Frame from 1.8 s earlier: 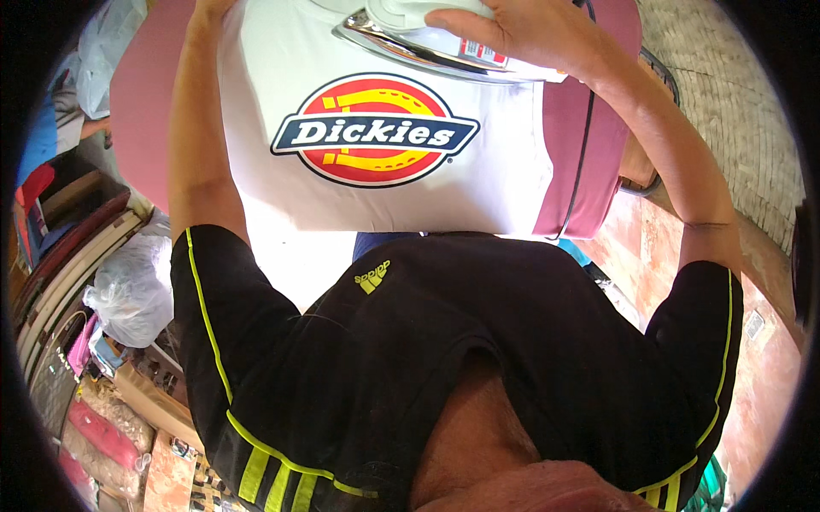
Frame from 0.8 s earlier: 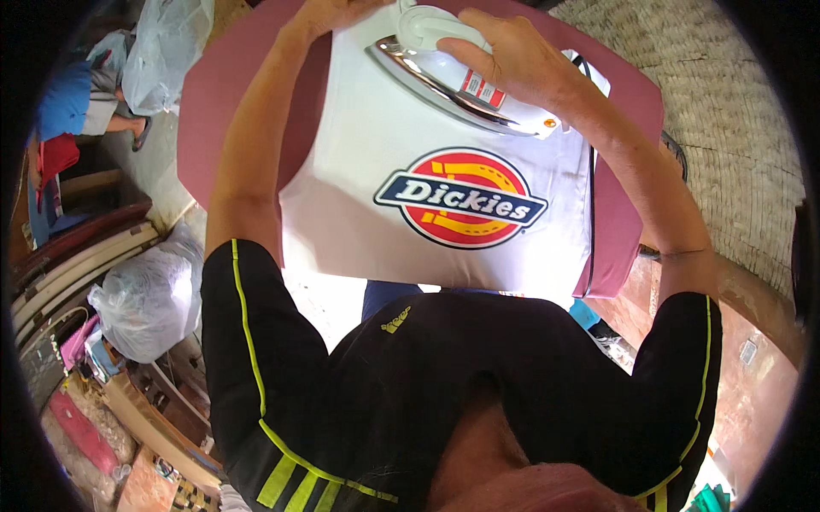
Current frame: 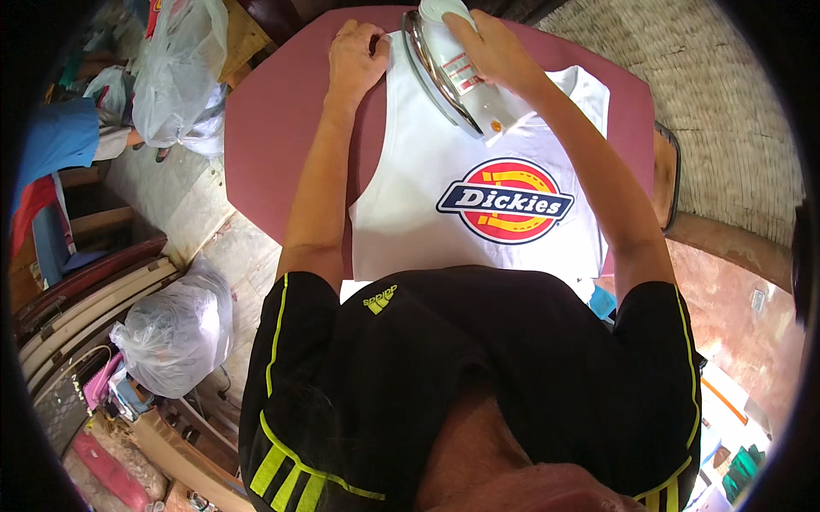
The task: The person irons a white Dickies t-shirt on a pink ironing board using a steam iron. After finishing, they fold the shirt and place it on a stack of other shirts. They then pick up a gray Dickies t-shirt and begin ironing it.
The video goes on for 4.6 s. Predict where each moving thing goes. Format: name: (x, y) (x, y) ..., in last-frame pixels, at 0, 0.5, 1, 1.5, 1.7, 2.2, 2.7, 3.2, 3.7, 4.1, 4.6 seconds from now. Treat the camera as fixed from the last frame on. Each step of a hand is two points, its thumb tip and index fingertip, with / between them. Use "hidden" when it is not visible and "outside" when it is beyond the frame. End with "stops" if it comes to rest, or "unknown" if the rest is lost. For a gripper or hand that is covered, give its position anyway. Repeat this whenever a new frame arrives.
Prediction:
white and chrome iron: (455, 70) (454, 70) (501, 99) (556, 134) (540, 133) (474, 79) (468, 57) (615, 100) (579, 108) (582, 108) (561, 88)
left hand: (388, 36)/(383, 34) (384, 35)/(378, 34) (372, 37)/(374, 37) (384, 34)/(370, 36) (378, 33)/(365, 35) (375, 34)/(369, 35) (382, 34)/(377, 30) (402, 32)/(392, 19) (481, 82)/(487, 72) (449, 82)/(417, 54) (455, 83)/(415, 51)
right hand: (447, 13)/(460, 24) (438, 4)/(453, 11) (490, 74)/(490, 57) (566, 135)/(566, 118) (546, 127)/(547, 111) (455, 35)/(471, 32) (450, 1)/(465, 7) (628, 59)/(624, 75) (584, 82)/(577, 72) (581, 80)/(571, 72) (559, 49)/(559, 60)

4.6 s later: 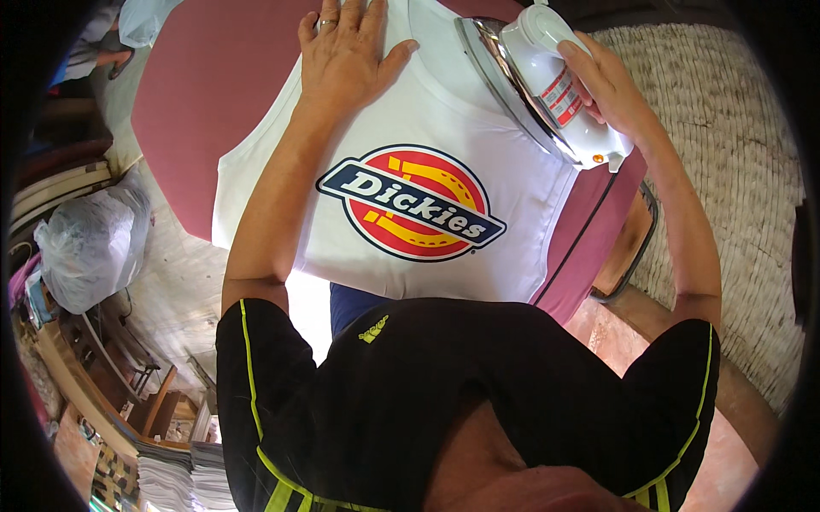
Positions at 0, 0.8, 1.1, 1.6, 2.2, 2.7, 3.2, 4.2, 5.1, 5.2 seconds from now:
white and chrome iron: (543, 90) (528, 82) (522, 90) (564, 148) (545, 166) (544, 166) (567, 185) (569, 178) (580, 191) (582, 184)
left hand: (409, 43)/outside (402, 40)/outside (397, 40)/outside (404, 38)/outside (407, 43)/(399, 2) (399, 35)/outside (397, 35)/outside (444, 113)/(460, 64) stops
right hand: (560, 41)/(556, 60) (532, 42)/(528, 44) (531, 49)/(533, 48) (584, 134)/(578, 119) (569, 180)/(568, 147) (574, 164)/(574, 129) (587, 177)/(577, 153) (593, 177)/(588, 150) (614, 174)/(617, 165) (615, 164)/(616, 160)

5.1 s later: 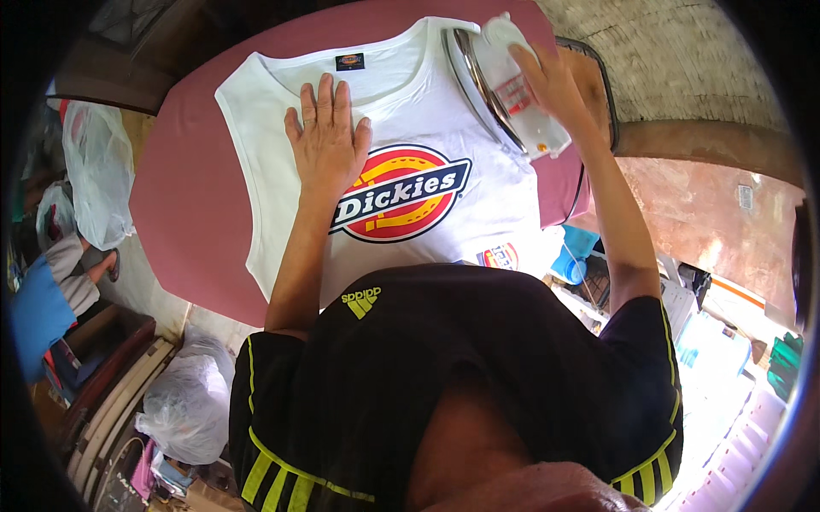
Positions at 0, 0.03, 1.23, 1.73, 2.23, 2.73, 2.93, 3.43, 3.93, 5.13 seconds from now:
white and chrome iron: (504, 90) (501, 83) (506, 103) (505, 99) (494, 65) (479, 62) (482, 70) (447, 82) (435, 94) (607, 103)
left hand: (363, 120)/(342, 85) (362, 121)/(342, 85) (437, 19)/(424, 18) (431, 16)/(423, 16) (420, 14)/(415, 16) (387, 9)/outside (320, 96)/(275, 72) (300, 105)/(257, 90) (293, 109)/(255, 92) (407, 150)/(382, 118)
right hand: (513, 56)/(514, 46) (508, 48)/(511, 42) (512, 93)/(506, 77) (521, 62)/(520, 49) (506, 22)/(505, 23) (479, 19)/(480, 15) (482, 40)/(480, 29) (448, 68)/(444, 51) (430, 77)/(432, 60) (617, 72)/(613, 84)

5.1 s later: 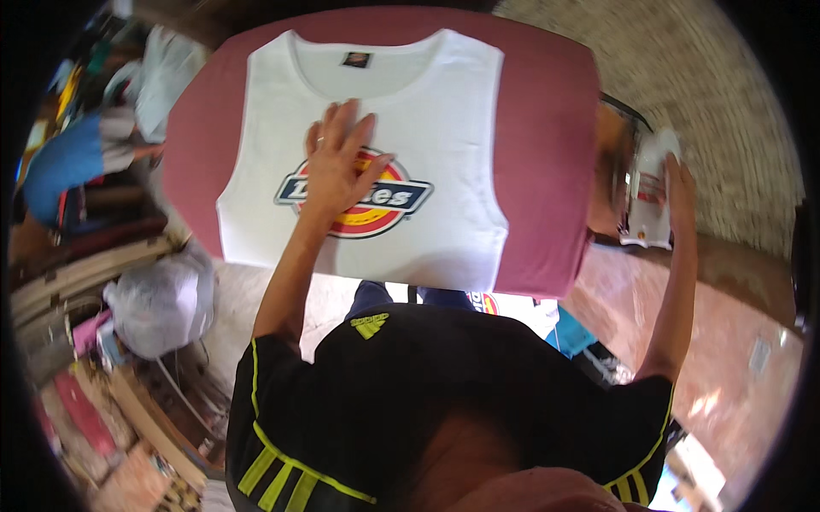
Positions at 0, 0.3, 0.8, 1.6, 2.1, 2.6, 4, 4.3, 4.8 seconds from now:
white Dickies tank top: (374, 166) (374, 166) (361, 178) (363, 223) (404, 390) (441, 399) (491, 287) stops
left hand: (386, 157)/(372, 119) (358, 156)/(354, 140) (236, 228)/(227, 218) (222, 245)/(217, 232) (247, 354)/(248, 340) (421, 311)/(427, 306) (450, 253)/(453, 260) (450, 242)/(456, 244) (445, 238)/(453, 238)
right hand: (669, 154)/(662, 168) (669, 151)/(666, 162) (531, 244)/(541, 240) (517, 293)/(527, 292) (493, 448)/(502, 441) (523, 447)/(527, 442) (468, 356)/(456, 339) (485, 354)/(477, 324) (482, 352)/(478, 330)

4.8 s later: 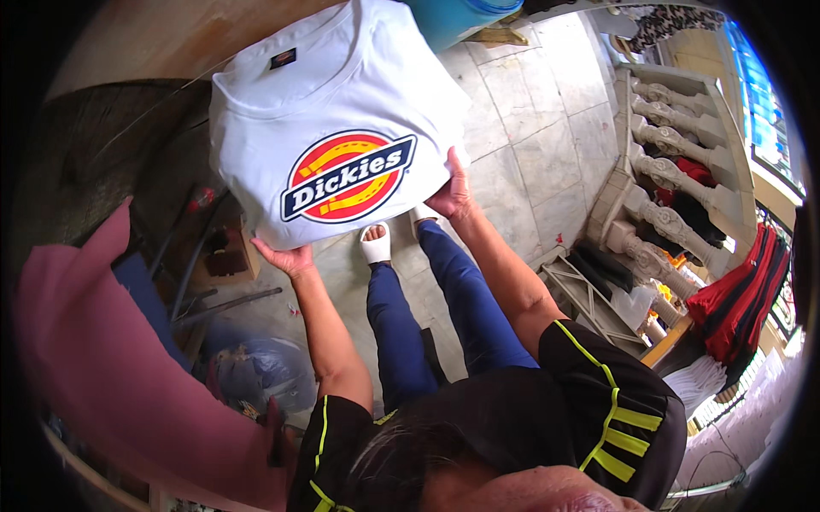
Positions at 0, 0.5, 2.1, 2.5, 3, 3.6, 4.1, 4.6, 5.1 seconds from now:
white Dickies tank top: (336, 134) (339, 141) (750, 397) (756, 324) (770, 354) (772, 352) (754, 322) (755, 321) (748, 312)
stack of white Dickies shirts: (336, 147) (333, 169) (745, 394) (775, 331) (769, 353) (784, 353) (777, 324) (773, 326) (762, 318)
right hand: (454, 144)/(415, 146) (462, 153)/(442, 145) unknown

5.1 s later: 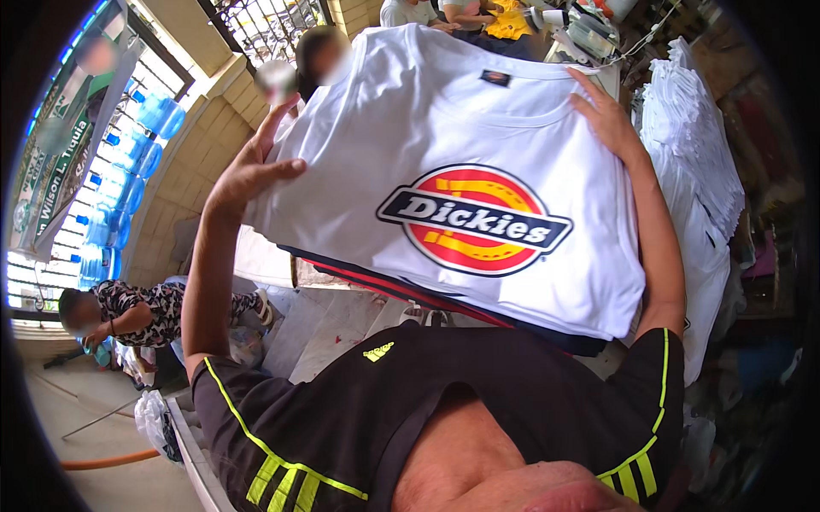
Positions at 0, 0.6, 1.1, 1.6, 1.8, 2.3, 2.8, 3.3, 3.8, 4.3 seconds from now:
white Dickies tank top: (468, 192) (475, 190) (482, 186) (479, 178) (479, 178) (479, 178) (479, 178) (479, 178) hidden hidden
left hand: (299, 164)/(298, 100) (414, 60)/(405, 36) (375, 53)/(378, 29) (323, 142)/(311, 102) (349, 187)/(335, 143) (395, 207)/(388, 148) (611, 406)/(625, 394) (667, 440)/(667, 440) (695, 427)/(694, 428) (677, 438)/(674, 438)
right hand: (574, 93)/(570, 69) (588, 91)/(584, 71) (605, 93)/(603, 73) (621, 113)/(622, 90) (594, 235)/(601, 186) (603, 307)/(618, 264) (595, 379)/(608, 366) (603, 453)/(605, 449) (653, 488)/(655, 486) (664, 495)/(666, 494)

